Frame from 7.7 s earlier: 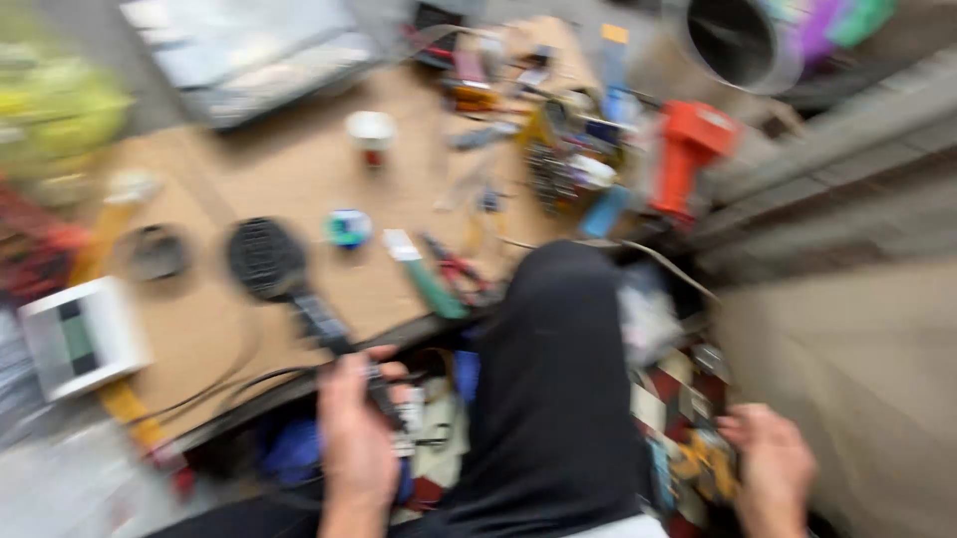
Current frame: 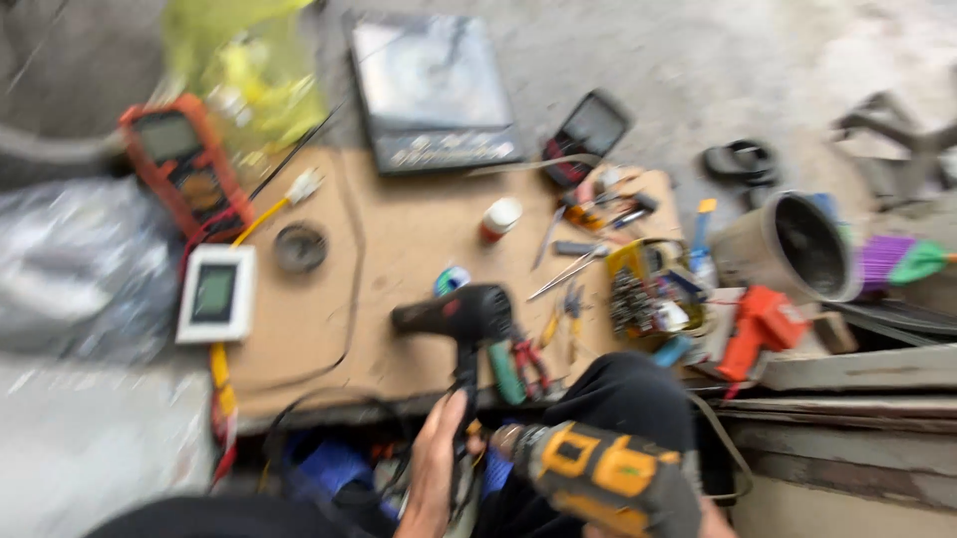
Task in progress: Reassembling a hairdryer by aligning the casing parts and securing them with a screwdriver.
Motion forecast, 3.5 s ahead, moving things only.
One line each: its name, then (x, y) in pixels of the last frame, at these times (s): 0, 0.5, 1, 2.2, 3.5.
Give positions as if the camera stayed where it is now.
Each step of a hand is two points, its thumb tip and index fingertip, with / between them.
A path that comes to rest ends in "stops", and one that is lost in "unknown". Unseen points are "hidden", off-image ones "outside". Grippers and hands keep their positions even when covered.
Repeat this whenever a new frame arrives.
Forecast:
black hairdryer: (467, 324) hidden hidden (479, 376) (485, 375)
yellow and grey cordless drill: hidden hidden hidden (690, 461) (704, 439)

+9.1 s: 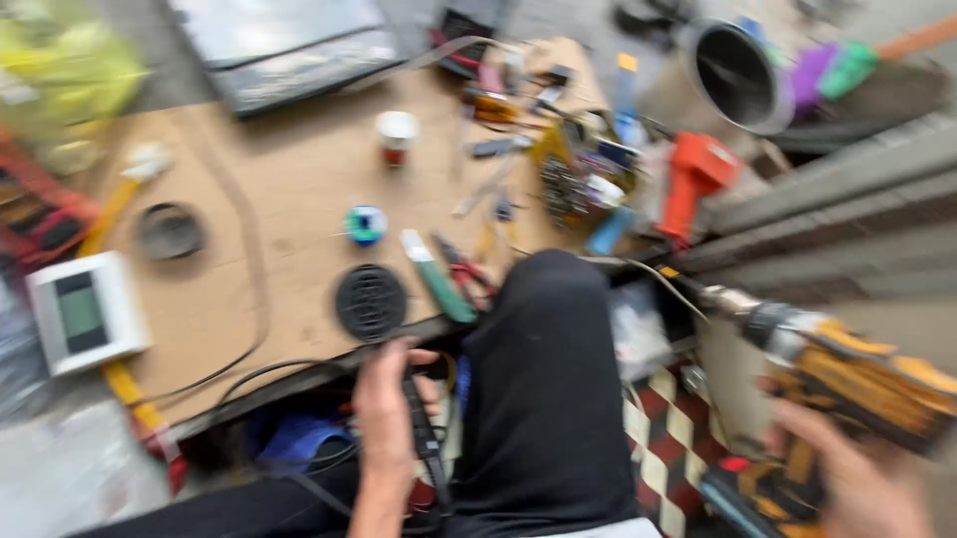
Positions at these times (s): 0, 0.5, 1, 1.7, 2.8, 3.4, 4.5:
black hairdryer: (377, 318) (413, 312) (415, 313) (393, 314) (341, 339) (336, 346) (344, 339)
yellow and grey cordless drill: (845, 389) (715, 477) hidden hidden hidden hidden hidden
left hand: (393, 353)/(415, 348) (430, 343)/(432, 331) (459, 346)/(432, 351) (432, 354)/(427, 336) (309, 361)/(348, 332) (301, 369)/(334, 332) (377, 390)/(377, 364)
right hand: (784, 420)/(776, 387) (655, 487)/(646, 472) unknown

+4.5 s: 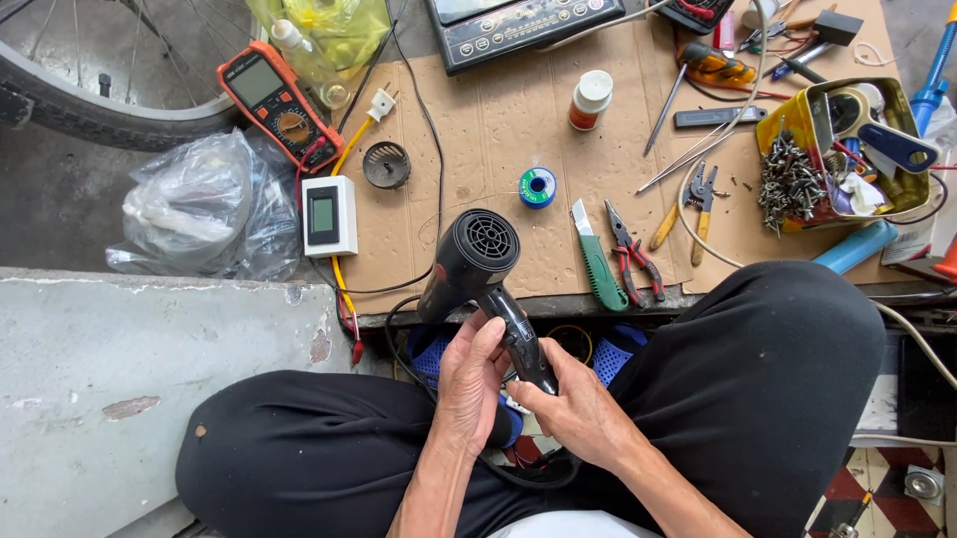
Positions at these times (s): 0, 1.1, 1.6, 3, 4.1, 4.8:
black hairdryer: (478, 276) (482, 275) (476, 274) (493, 253) (477, 261) (482, 247)
left hand: (496, 328)/(504, 306) (499, 334)/(510, 300) (491, 332)/(509, 298) (500, 313)/(523, 290) (496, 322)/(510, 300) (511, 316)/(530, 294)
right hand: (514, 390)/(514, 366) (515, 386)/(514, 361) (514, 388)/(517, 353) (517, 375)/(517, 343) (511, 383)/(508, 344) (526, 374)/(519, 359)

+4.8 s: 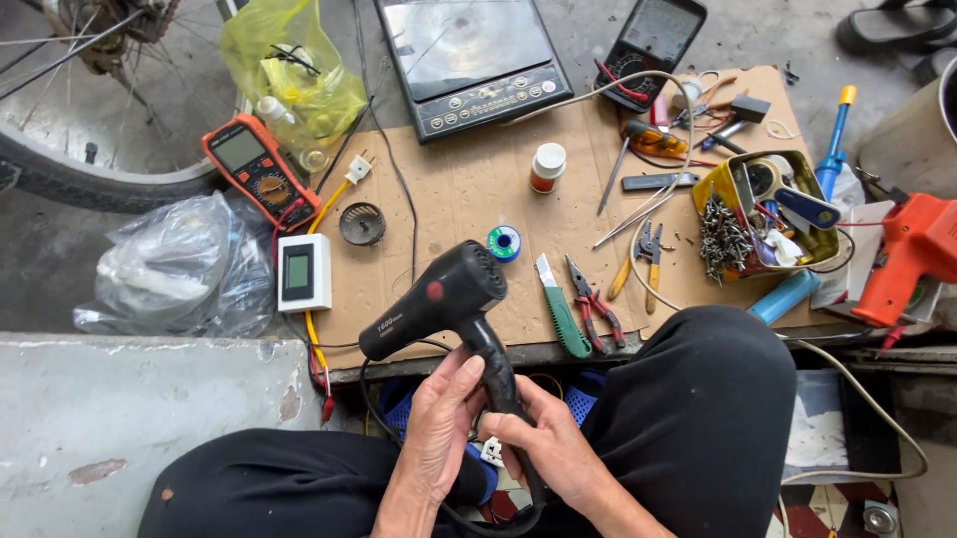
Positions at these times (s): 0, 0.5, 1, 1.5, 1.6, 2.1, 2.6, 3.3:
black hairdryer: (449, 300) (446, 302) (432, 320) (434, 327) (433, 328) (437, 319) (423, 321) (413, 336)
left hand: (476, 365)/(495, 343) (473, 369)/(489, 345) (467, 353)/(475, 357) (470, 358)/(476, 367) (469, 358)/(478, 364) (458, 354)/(479, 361) (460, 360)/(482, 335) (464, 363)/(476, 336)
right hand: (492, 423)/(485, 408) (504, 418)/(485, 412) (490, 430)/(476, 411) (487, 441)/(476, 418) (487, 441)/(473, 414) (498, 431)/(482, 419) (495, 434)/(491, 402) (498, 405)/(502, 364)

